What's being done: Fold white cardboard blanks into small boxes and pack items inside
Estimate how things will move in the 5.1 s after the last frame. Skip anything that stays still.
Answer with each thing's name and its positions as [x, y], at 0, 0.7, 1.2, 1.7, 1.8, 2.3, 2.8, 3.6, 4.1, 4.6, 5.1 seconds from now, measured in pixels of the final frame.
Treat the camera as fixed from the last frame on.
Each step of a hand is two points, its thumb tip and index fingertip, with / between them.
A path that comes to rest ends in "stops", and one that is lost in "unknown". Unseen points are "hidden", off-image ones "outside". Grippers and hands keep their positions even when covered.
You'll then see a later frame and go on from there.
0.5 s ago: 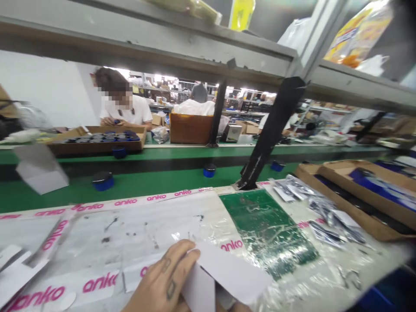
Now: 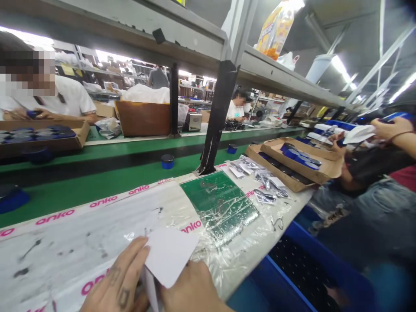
small white cardboard box: [166, 267] [171, 266] [169, 259] [175, 296] [178, 290] [173, 276] [178, 307] [187, 300] [160, 263] [152, 268] [105, 239]
bagged black cable with leaflet: [264, 198] hidden hidden hidden outside outside outside outside outside [180, 290] [179, 237]
left hand: [142, 278]/[147, 249] [149, 297]/[153, 248] [143, 290]/[148, 246] [142, 295]/[155, 270] [148, 289]/[157, 266] [156, 291]/[154, 263] [151, 303]/[160, 277] [157, 300]/[165, 277] [148, 285]/[153, 246] [137, 301]/[148, 246] [81, 232]/[115, 228]

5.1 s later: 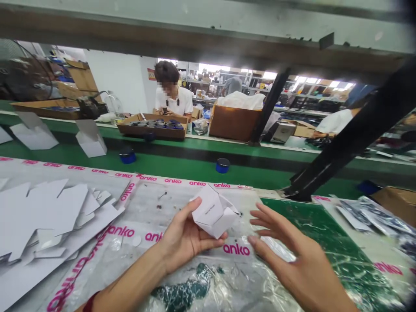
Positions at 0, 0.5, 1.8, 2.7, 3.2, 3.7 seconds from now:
small white cardboard box: [214, 212] [215, 214] [243, 252] [229, 227] [236, 240] [227, 237]
bagged black cable with leaflet: [276, 250] [276, 250] [276, 250] [286, 249] [271, 270] [230, 231]
left hand: [204, 198]/[219, 207] [210, 206]/[223, 209] [212, 255]/[227, 227] [216, 240]/[212, 208] [221, 260]/[219, 219] [225, 260]/[228, 230]
right hand: [250, 231]/[251, 205] [234, 219]/[229, 203] [253, 290]/[228, 246] [283, 251]/[274, 239] [284, 260]/[287, 240] [274, 256]/[251, 250]

